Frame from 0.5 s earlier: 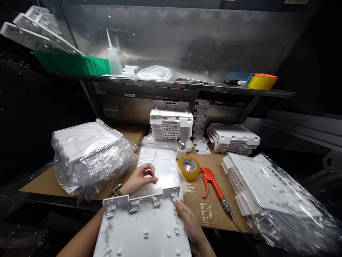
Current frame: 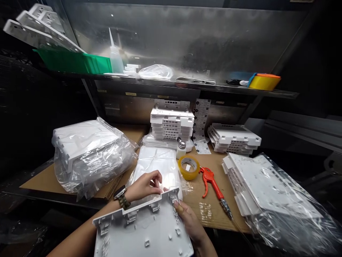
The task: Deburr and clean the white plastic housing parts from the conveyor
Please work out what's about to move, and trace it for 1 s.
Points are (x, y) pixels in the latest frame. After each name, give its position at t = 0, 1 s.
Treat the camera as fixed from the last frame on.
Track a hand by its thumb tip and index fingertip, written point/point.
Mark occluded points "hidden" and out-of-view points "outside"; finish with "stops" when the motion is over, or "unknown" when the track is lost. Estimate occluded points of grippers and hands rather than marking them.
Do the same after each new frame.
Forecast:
white plastic housing panel: (143, 230) (151, 230)
left hand: (165, 190)/(163, 186) (156, 174)/(156, 177)
right hand: (176, 201)/(164, 195) (184, 197)/(175, 195)

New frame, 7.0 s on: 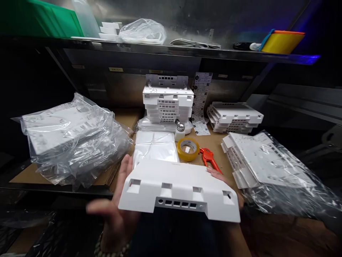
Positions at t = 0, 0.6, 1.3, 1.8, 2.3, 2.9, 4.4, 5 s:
white plastic housing panel: (179, 189) (168, 176) (159, 181) (159, 181) (150, 185) (158, 187) (146, 168) (149, 172)
small white cleaning sponge: hidden hidden hidden hidden hidden hidden (180, 126) (173, 136)
left hand: (105, 194)/(138, 166) (117, 182)/(126, 175) (101, 184)/(115, 170) (117, 181)/(125, 170) (136, 193)/(135, 187) (138, 198)/(139, 197) (144, 182)/(144, 174) (148, 185)/(148, 178)
right hand: (217, 187)/(213, 175) (222, 193)/(211, 181) (217, 199)/(206, 181) (216, 197)/(208, 180) (207, 185)/(204, 171) (205, 183)/(201, 172) (179, 128)/(181, 126) (172, 136)/(171, 136)

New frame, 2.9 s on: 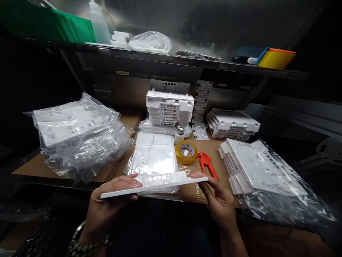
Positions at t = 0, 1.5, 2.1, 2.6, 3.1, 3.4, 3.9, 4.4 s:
white plastic housing panel: (155, 185) (144, 167) (148, 171) (151, 173) (152, 172) (151, 172) (150, 170) (147, 175)
small white cleaning sponge: hidden (180, 129) (172, 138) (165, 176) (167, 173) (169, 169) (163, 179) (202, 144)
left hand: (136, 193)/(137, 192) (142, 181)/(143, 173) (145, 184)/(146, 176) (148, 185)/(150, 177) (148, 184)/(150, 178) (149, 184)/(151, 177) (147, 183)/(149, 176) (138, 180)/(134, 177)
right hand: (200, 184)/(197, 174) (179, 131)/(181, 129) (172, 138)/(170, 138) (159, 168)/(155, 168) (159, 168)/(155, 168) (163, 163)/(158, 164) (156, 170)/(150, 172) (204, 140)/(202, 140)

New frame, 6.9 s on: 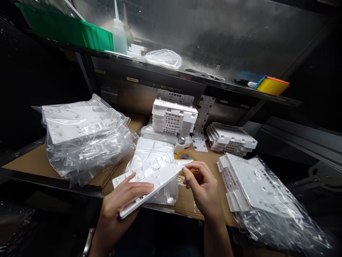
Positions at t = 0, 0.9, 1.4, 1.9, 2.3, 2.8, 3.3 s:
white plastic housing panel: (152, 183) (158, 172) (158, 171) (150, 175) (139, 181) (134, 191) hidden
small white cleaning sponge: (184, 168) (152, 207) (129, 219) (160, 198) (195, 181) (197, 176) (190, 166)
left hand: (144, 196)/(153, 189) (144, 164)/(156, 160) (142, 162)/(156, 158) (127, 161)/(144, 154) (103, 165)/(119, 158) (98, 178)/(111, 162) unknown
right hand: (182, 171)/(180, 171) (157, 214)/(153, 207) (145, 219)/(139, 212) (169, 201)/(163, 196) (199, 186)/(195, 182) (201, 178)/(197, 174) (198, 169)/(195, 163)

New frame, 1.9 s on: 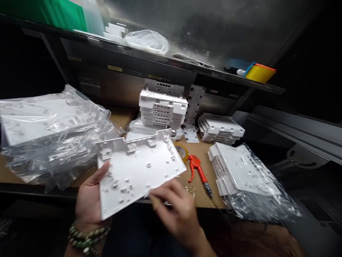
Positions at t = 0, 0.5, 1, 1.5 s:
white plastic housing panel: (139, 171) (127, 179) (124, 189) hidden
small white cleaning sponge: (149, 194) (185, 174) (188, 168) (180, 159)
left hand: (111, 159)/(130, 150) (83, 165)/(102, 156) (80, 180)/(95, 162) unknown
right hand: (159, 196)/(153, 192) (190, 178)/(185, 174) (191, 170)/(188, 167) (188, 161)/(185, 156)

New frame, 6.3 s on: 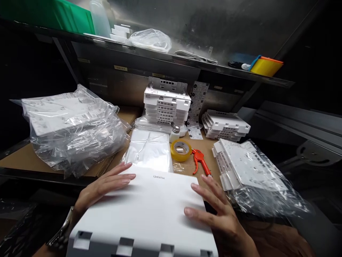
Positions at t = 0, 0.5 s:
white plastic housing panel: (147, 214) (208, 199)
right hand: (199, 212)/(187, 210) (230, 206)/(224, 197)

